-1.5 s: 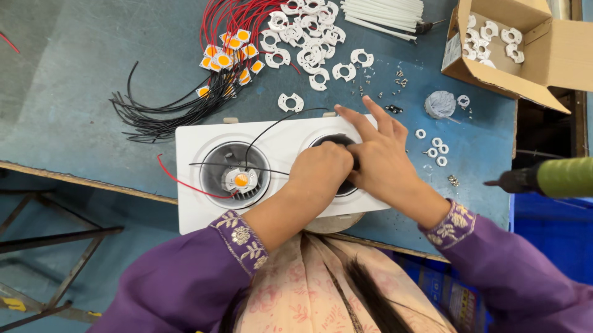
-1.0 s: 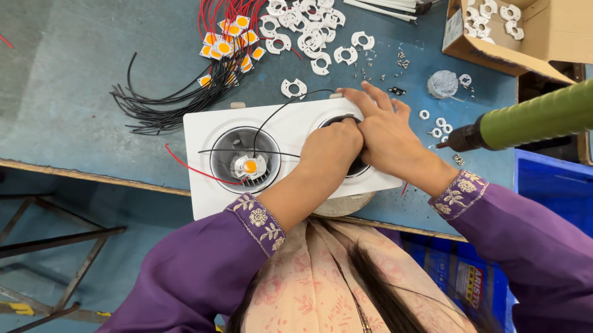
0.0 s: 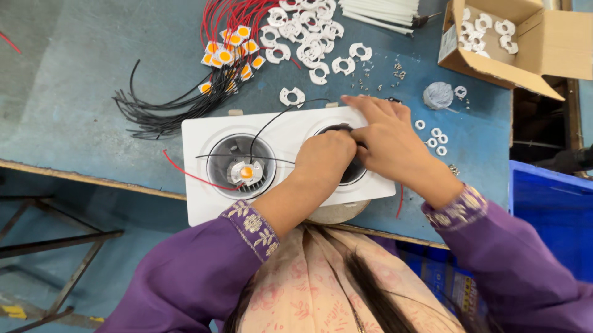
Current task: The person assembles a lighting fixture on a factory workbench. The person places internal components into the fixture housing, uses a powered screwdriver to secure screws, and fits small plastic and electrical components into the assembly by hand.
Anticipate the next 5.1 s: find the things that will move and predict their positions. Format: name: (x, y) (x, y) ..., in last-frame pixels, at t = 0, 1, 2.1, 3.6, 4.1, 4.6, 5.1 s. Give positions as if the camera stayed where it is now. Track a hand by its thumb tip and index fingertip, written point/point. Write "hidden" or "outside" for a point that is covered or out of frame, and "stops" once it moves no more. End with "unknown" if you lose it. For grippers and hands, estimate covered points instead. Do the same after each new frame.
white twin-socket light fixture housing: (285, 165) (283, 172) (298, 176) (284, 179) (292, 176) stops
green electric screwdriver: (531, 129) (546, 123) (465, 120) outside outside (585, 207) (575, 154)
left hand: (338, 153)/(341, 151) (325, 183)/(321, 183) (341, 214)/(328, 181) (348, 211)/(350, 168) (387, 88)/(387, 87) (373, 105)/(377, 97) (370, 80)/(373, 75)
right hand: (358, 149)/(349, 139) outside/(523, 117) (497, 151)/(417, 116) outside outside outside/(589, 190) outside/(551, 149)

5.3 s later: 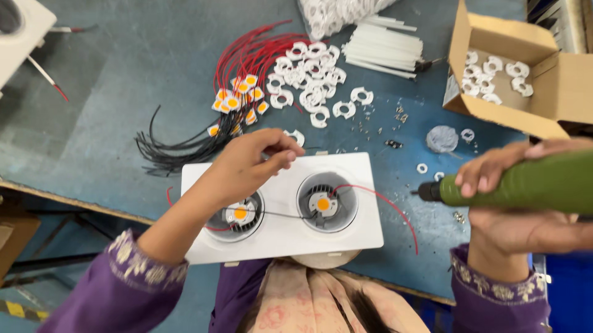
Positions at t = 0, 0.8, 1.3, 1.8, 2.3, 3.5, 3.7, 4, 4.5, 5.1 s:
green electric screwdriver: (524, 183) (453, 163) (430, 183) stops
left hand: (295, 155)/(300, 154) (262, 207)/(267, 193) (239, 215)/(240, 204) (240, 213)/(239, 202) (240, 212)/(240, 202) (239, 213)/(239, 202) (240, 214)/(239, 203) (238, 213)/(238, 203) stops
right hand: outside/(523, 172) (528, 204)/(471, 146) (362, 204)/(365, 185) (316, 210)/(314, 194) (314, 208)/(317, 197) (312, 209)/(313, 200) (311, 210)/(314, 202) (312, 209)/(313, 199) stops

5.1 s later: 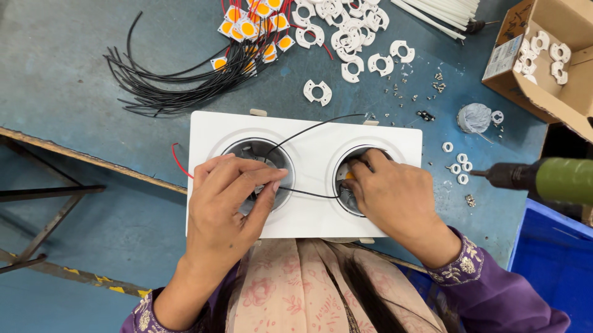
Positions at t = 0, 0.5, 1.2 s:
white twin-socket light fixture housing: (306, 177) (306, 177) (319, 185)
LED chip with white ring holder and wires: (349, 176) (349, 175) (366, 181)
right hand: (348, 182)/(353, 170) (348, 178)/(355, 171) (389, 195)/(399, 172)

